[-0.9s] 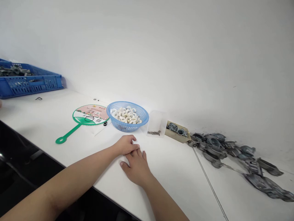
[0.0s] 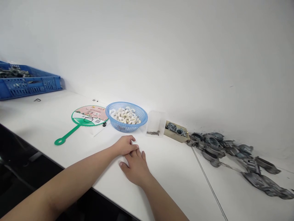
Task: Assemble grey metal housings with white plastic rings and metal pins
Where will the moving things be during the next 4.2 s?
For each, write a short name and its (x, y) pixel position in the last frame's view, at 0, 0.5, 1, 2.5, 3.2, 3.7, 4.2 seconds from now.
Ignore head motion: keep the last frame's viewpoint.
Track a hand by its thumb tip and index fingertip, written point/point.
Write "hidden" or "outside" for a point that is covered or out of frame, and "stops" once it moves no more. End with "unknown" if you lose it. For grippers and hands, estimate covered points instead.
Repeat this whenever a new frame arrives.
right hand: (122, 163)/(122, 150) (121, 162)/(122, 150) (122, 162)/(122, 150) (122, 163)/(128, 146) stops

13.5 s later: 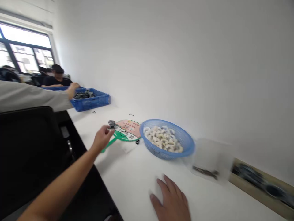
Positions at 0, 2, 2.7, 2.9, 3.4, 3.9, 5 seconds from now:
grey metal housing: (112, 125) (183, 192) (180, 194) (181, 195) (189, 202) (187, 199) (181, 192)
left hand: (111, 131)/(107, 132) (192, 208)/(182, 180) (183, 215)/(192, 194) (179, 214)/(190, 187) (182, 214)/(192, 198) (181, 209)/(192, 198) (184, 207)/(185, 193)
right hand: (152, 190)/(154, 178) (201, 200)/(184, 183) unknown

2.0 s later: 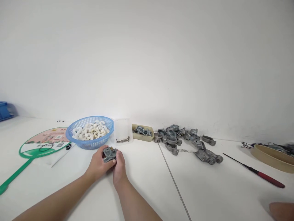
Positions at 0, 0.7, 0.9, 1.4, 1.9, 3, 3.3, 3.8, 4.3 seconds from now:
left hand: (113, 159)/(109, 147) (108, 167)/(114, 151) (107, 169)/(113, 148) (109, 168)/(115, 153) (108, 165)/(114, 154) (109, 162)/(111, 154) (109, 163)/(109, 145) (83, 129)/(82, 122) (87, 138)/(88, 136)
right hand: (117, 151)/(111, 148) (177, 130)/(172, 127) (196, 132)/(190, 128) (132, 147)/(135, 144) (106, 159)/(118, 149) (114, 159)/(114, 150) (113, 159)/(114, 150) (114, 160)/(112, 152) (115, 163)/(112, 154)

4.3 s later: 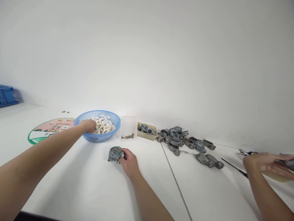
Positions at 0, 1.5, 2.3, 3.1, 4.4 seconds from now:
left hand: (94, 132)/(95, 130) (115, 150)/(116, 141) (110, 144)/(112, 140) (111, 141)/(113, 142) (116, 152)/(115, 143)

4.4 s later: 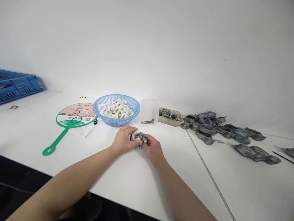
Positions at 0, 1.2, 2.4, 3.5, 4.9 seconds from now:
left hand: (140, 141)/(138, 131) (142, 142)/(141, 134) (143, 143)/(142, 135) stops
right hand: (142, 143)/(140, 136) (141, 141)/(139, 134) (157, 127)/(155, 123) (156, 126)/(153, 126) (155, 125)/(153, 126)

